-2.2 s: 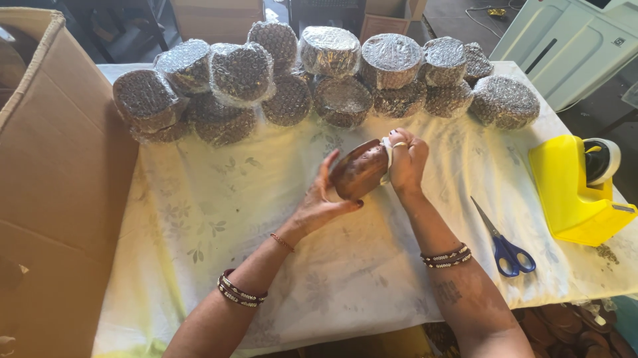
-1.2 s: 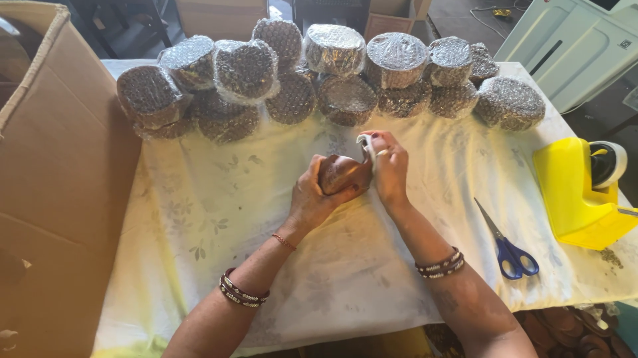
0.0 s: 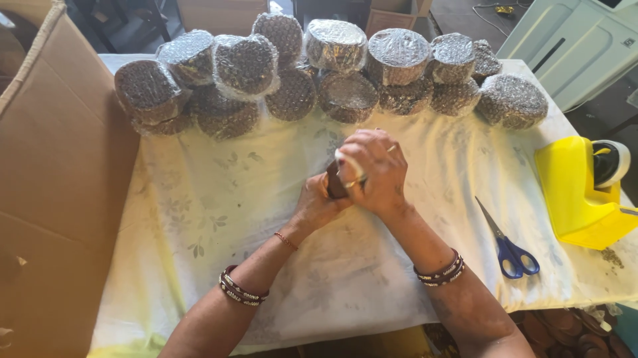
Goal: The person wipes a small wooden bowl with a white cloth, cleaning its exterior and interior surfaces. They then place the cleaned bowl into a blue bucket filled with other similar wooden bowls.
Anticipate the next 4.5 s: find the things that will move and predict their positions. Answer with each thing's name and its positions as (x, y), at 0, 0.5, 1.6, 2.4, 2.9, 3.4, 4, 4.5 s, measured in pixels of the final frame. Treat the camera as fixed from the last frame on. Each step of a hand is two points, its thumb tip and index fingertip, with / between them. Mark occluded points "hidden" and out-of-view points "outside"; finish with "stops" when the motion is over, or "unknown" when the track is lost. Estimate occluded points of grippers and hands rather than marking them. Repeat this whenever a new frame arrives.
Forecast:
small brown wooden bowl: (338, 180) (349, 168) (341, 179) (360, 168) (333, 177) (346, 171) (352, 170) (344, 187)
white cloth: (349, 163) (365, 146) (349, 161) (388, 150) (340, 171) (366, 143) (381, 151) (360, 164)
left hand: (356, 195)/(345, 185) (356, 199)/(348, 187) (356, 201)/(347, 191) (358, 198)/(337, 145) (354, 191)/(338, 168) (358, 194)/(339, 162) (361, 193)/(339, 167) (362, 203)/(353, 175)
right hand: (345, 159)/(344, 149) (372, 139)/(364, 133) (342, 160)/(342, 148) (398, 128)/(392, 145) (334, 167)/(334, 156) (373, 137)/(361, 133) (384, 131)/(367, 136) (352, 159)/(352, 152)

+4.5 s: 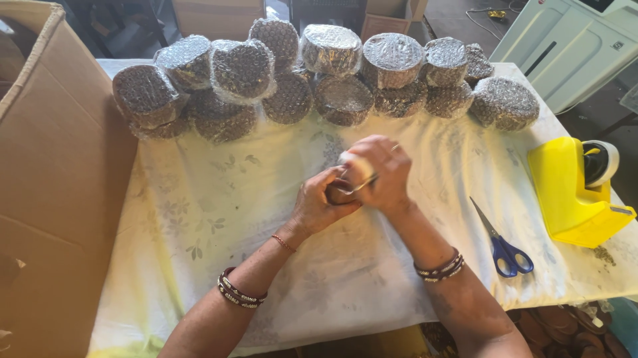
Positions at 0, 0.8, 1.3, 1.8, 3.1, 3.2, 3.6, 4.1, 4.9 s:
small brown wooden bowl: (341, 188) (350, 179) (358, 172) (359, 168) (335, 177) (342, 171) (335, 176) (347, 165) (332, 178)
white cloth: (356, 165) (359, 149) (372, 144) (380, 144) (350, 163) (358, 151) (353, 160) (372, 150) (333, 178)
left hand: (358, 204)/(350, 176) (356, 201)/(349, 185) (359, 202)/(353, 182) (362, 200)/(348, 156) (357, 193)/(344, 169) (357, 193)/(345, 166) (355, 191)/(341, 168) (358, 192)/(344, 164) (352, 188)/(335, 166)
right hand: (348, 160)/(348, 153) (368, 147)/(357, 137) (378, 132)/(367, 134) (386, 133)/(378, 135) (343, 157)/(341, 147) (360, 143)/(352, 137) (351, 152)/(348, 141) (375, 138)/(362, 132) (329, 173)/(329, 162)

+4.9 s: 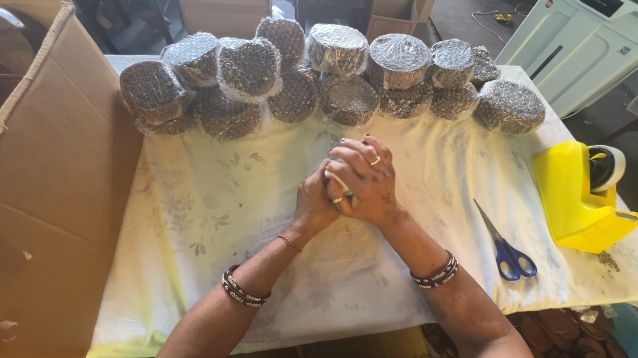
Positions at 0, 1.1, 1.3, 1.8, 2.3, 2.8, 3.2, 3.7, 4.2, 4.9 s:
small brown wooden bowl: (336, 180) (358, 172) (356, 172) (357, 172) (347, 180) (362, 173) (345, 183) (354, 171) (338, 183) (340, 183)
white cloth: (337, 180) (384, 152) (378, 146) (381, 149) (362, 154) (389, 153) (360, 165) (374, 148) (349, 175) (350, 171)
left hand: (356, 190)/(339, 168) (363, 195)/(344, 175) (362, 196)/(343, 174) (364, 196)/(344, 174) (363, 196)/(344, 173) (364, 199)/(348, 174) (366, 202)/(353, 169) (363, 199)/(353, 168) (360, 197)/(346, 175) (361, 200)/(350, 170)
right hand: (333, 174)/(333, 164) (386, 135)/(372, 134) (383, 138)/(369, 134) (381, 135)/(370, 134) (361, 148)/(357, 137) (394, 131)/(376, 135) (357, 161)/(356, 153) (377, 139)/(366, 136) (343, 169)/(339, 159) (347, 166)/(345, 154)

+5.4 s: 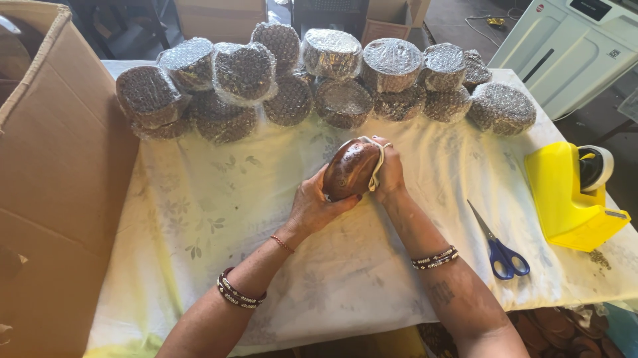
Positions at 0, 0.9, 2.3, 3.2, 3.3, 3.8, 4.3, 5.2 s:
small brown wooden bowl: (351, 169) (344, 180) (359, 173) (358, 168) (356, 169) (352, 171) (353, 171) (348, 171)
white cloth: (378, 159) (354, 154) (379, 145) (381, 152) (374, 146) (359, 149) (381, 152) (363, 148)
left hand: (358, 198)/(347, 164) (361, 200)/(342, 169) (363, 210)/(351, 173) (357, 202)/(342, 196) (357, 203)/(343, 197) (357, 200)/(342, 196) (360, 202)/(345, 164) (356, 192)/(340, 169)
right hand: (379, 137)/(366, 141) (359, 146)/(354, 144) (386, 138)/(377, 136) (381, 138)/(369, 135) (377, 139)/(367, 134) (365, 142)/(359, 134) (380, 136)/(374, 140) (368, 140)/(357, 136)

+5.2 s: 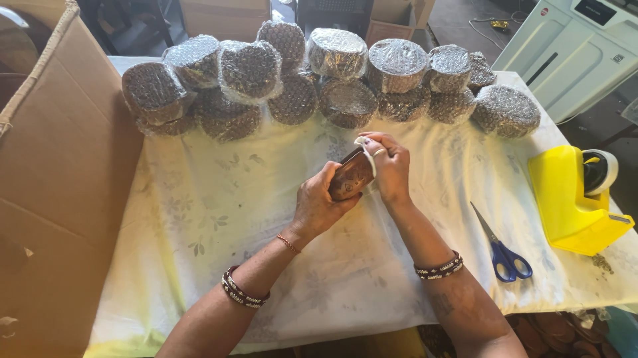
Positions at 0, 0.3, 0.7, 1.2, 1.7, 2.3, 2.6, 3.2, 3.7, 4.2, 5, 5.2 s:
small brown wooden bowl: (351, 175) (338, 178) (349, 172) (364, 176) (344, 185) (347, 188) (356, 181) (357, 176) (342, 184) (358, 172) stops
white cloth: (367, 152) (352, 158) (371, 156) (390, 145) (357, 162) (362, 155) (369, 153) (374, 155) (346, 173) (383, 156) stops
left hand: (359, 196)/(343, 172) (355, 191)/(338, 169) (357, 192)/(339, 169) (368, 210)/(356, 171) (362, 199)/(349, 167) (361, 201)/(349, 179) (363, 201)/(351, 180) (362, 200)/(349, 165) (358, 198)/(343, 167) (363, 195)/(344, 172) stops
right hand: (372, 144)/(361, 140) (350, 157)/(348, 143) (376, 143)/(360, 138) (401, 132)/(384, 133) (354, 157)/(350, 148) (365, 151)/(358, 142) (374, 143)/(365, 138) (381, 144)/(374, 142) (345, 169)/(341, 158) (382, 142)/(374, 139) stops

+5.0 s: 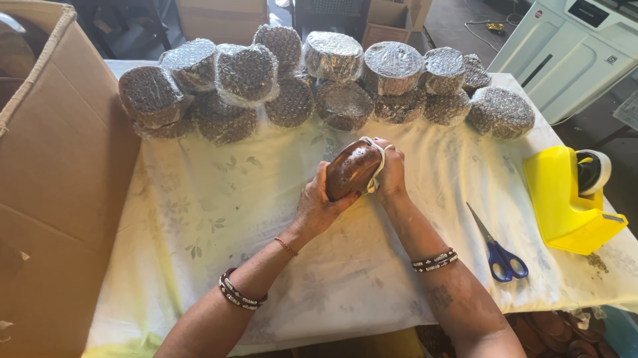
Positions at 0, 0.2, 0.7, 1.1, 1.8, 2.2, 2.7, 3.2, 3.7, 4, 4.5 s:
small brown wooden bowl: (352, 170) (354, 172) (341, 181) (343, 175) (343, 174) (351, 175) (339, 189) (359, 171) (351, 180) (359, 171) (344, 178)
white cloth: (378, 158) (380, 159) (353, 167) (357, 155) (360, 154) (381, 158) (346, 170) (380, 158) (361, 155) (381, 159) (366, 155)
left hand: (358, 195)/(338, 172) (358, 195)/(338, 168) (357, 196)/(340, 165) (351, 197)/(338, 178) (351, 196)/(336, 176) (351, 203)/(341, 182) (357, 201)/(348, 175) (356, 202)/(348, 186) (356, 203)/(350, 187) (358, 204)/(348, 188) (357, 198)/(341, 164)
right hand: (379, 142)/(368, 141) (380, 139)/(371, 142) (348, 160)/(352, 157) (364, 144)/(356, 139) (365, 145)/(357, 136) (372, 143)/(365, 139) (345, 165)/(344, 154) (382, 138)/(369, 138) (365, 145)/(358, 138) (383, 138)/(371, 141) (364, 151)/(364, 145)

